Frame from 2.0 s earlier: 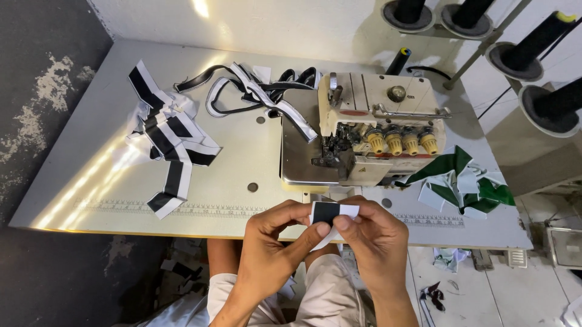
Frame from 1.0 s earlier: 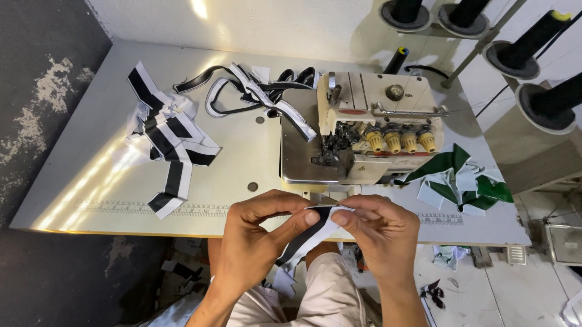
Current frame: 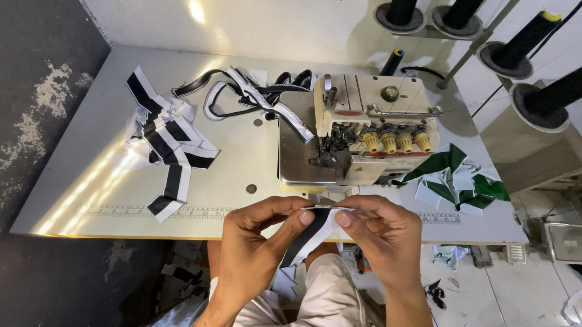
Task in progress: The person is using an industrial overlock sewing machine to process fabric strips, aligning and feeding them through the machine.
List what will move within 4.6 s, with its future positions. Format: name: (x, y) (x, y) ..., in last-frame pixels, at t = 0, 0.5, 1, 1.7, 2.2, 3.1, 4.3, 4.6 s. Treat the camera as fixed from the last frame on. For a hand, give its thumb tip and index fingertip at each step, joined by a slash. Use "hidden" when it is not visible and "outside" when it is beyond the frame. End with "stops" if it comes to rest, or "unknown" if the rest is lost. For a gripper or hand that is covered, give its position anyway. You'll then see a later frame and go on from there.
long black, white and green layered fabric strip: (312, 234) (319, 235) (320, 259) (298, 260) (314, 240) (301, 227) (317, 244) (317, 240)
left hand: (310, 215)/(312, 209) (311, 213)/(318, 211) (323, 230)/(334, 219) (307, 230)/(320, 197) (322, 240)/(322, 225) (307, 202)/(310, 188) (337, 215)/(341, 216) (335, 214)/(338, 215)
right hand: (339, 215)/(340, 206) (346, 218)/(343, 208) (333, 240)/(331, 227) (324, 245)/(328, 229) (331, 232)/(335, 219) (304, 233)/(321, 214) (318, 240)/(336, 246) (317, 241)/(325, 239)

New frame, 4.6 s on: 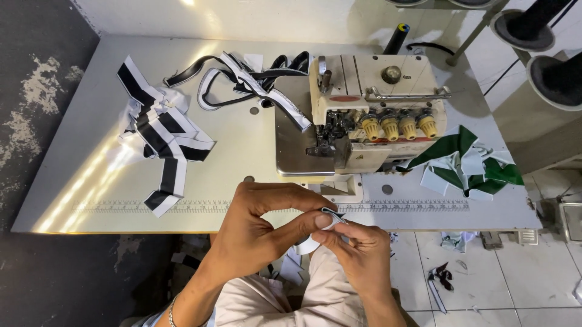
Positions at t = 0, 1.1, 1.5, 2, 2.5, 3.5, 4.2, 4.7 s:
long black, white and green layered fabric strip: (314, 238) (322, 197) (327, 193) (326, 194) (328, 192) (319, 204) (321, 210) (322, 213)
left hand: (328, 216)/(332, 217) (333, 193)/(323, 171) (340, 194)/(326, 155) (341, 193)/(326, 158) (340, 201)/(330, 164) (309, 241)/(310, 243) (298, 250)/(312, 249) (315, 264)/(316, 254)
right hand: (317, 236)/(325, 233) (318, 220)/(327, 212) (328, 207)/(337, 198) (327, 205)/(336, 198) (327, 206)/(337, 195) (334, 205)/(330, 199) (314, 236)/(311, 223) (313, 249)/(312, 235)

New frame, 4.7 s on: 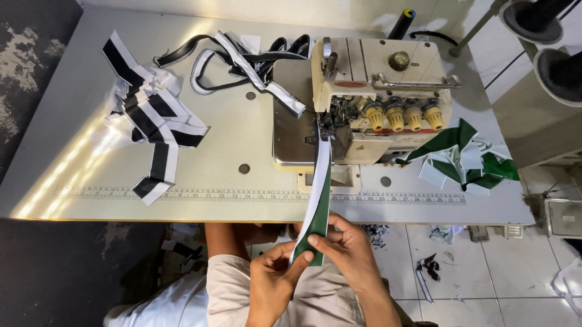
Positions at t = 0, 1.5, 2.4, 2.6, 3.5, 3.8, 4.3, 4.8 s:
long black, white and green layered fabric strip: (318, 202) (318, 197) (324, 201) (324, 193) (324, 198) (325, 192) (326, 166) (316, 187)
left hand: (310, 253)/(311, 243) (308, 270)/(314, 248) (328, 168)/(339, 182) (329, 218)/(309, 246) (337, 166)/(339, 177) (339, 169)/(340, 173) (342, 170)/(327, 193) (308, 267)/(289, 251)
right hand: (308, 238)/(307, 223) (316, 266)/(314, 233) (315, 255)/(317, 241) (315, 254)/(318, 240) (315, 257)/(315, 248) (316, 242)/(315, 240) (315, 208)/(315, 202) (315, 198)/(308, 198)

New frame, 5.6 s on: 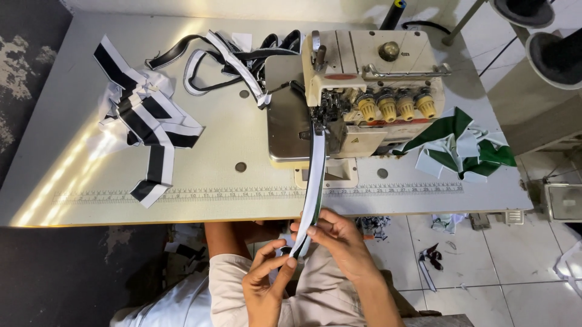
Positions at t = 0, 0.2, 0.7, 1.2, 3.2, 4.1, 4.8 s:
long black, white and green layered fabric strip: (315, 177) (317, 177) (317, 181) (317, 180) (320, 179) (321, 170) (319, 152)
left hand: (294, 261)/(294, 256) (288, 261)/(291, 259) (309, 272)/(302, 266) (314, 276)/(306, 265) (301, 273)/(309, 272) (331, 158)/(324, 175) (337, 161)/(305, 185)
right hand: (305, 230)/(300, 220) (312, 234)/(301, 215) (305, 249)/(305, 238) (310, 263)/(309, 249) (312, 272)/(316, 259) (314, 274)/(315, 262) (312, 236)/(315, 226)

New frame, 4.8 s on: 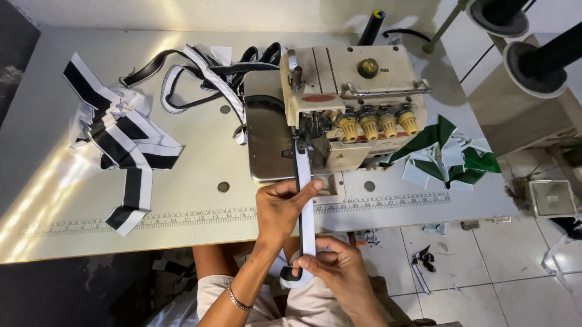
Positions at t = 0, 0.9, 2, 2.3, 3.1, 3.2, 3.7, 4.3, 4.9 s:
left hand: (321, 182)/(289, 209) (301, 287)/(278, 272) (303, 298)/(299, 288) (305, 300)/(301, 292) (309, 315)/(306, 299) (308, 316)/(306, 300) (304, 315)/(304, 300) (292, 188)/(305, 194) (310, 208)/(312, 218)
right hand: (299, 259)/(302, 249) (302, 212)/(296, 210) (297, 288)/(296, 273) (299, 289)/(298, 276) (314, 310)/(314, 275) (313, 311)/(315, 275) (313, 308)/(306, 279) (304, 303)/(303, 296) (304, 300)/(304, 299)

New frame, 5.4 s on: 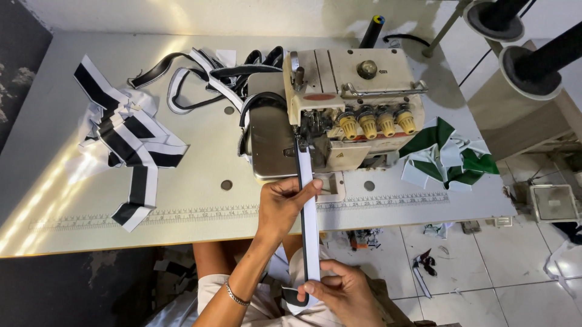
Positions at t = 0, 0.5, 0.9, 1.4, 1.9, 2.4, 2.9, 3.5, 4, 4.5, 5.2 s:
left hand: (320, 182)/(317, 196) (325, 182)/(283, 202) (311, 186)/(291, 209) (294, 280)/(282, 273) (290, 291)/(292, 282) (298, 299)/(295, 284) (300, 301)/(296, 285) (304, 308)/(301, 293) (301, 308)/(305, 290) (291, 310)/(305, 295) (329, 273)/(315, 295)
right hand: (303, 284)/(301, 273) (297, 245)/(296, 235) (299, 217)/(297, 204) (299, 215)/(294, 216) (292, 277)/(289, 269) (297, 283)/(296, 277) (297, 283)/(300, 280) (303, 302)/(298, 281) (310, 308)/(303, 279) (299, 295)/(299, 288) (309, 304)/(302, 294)

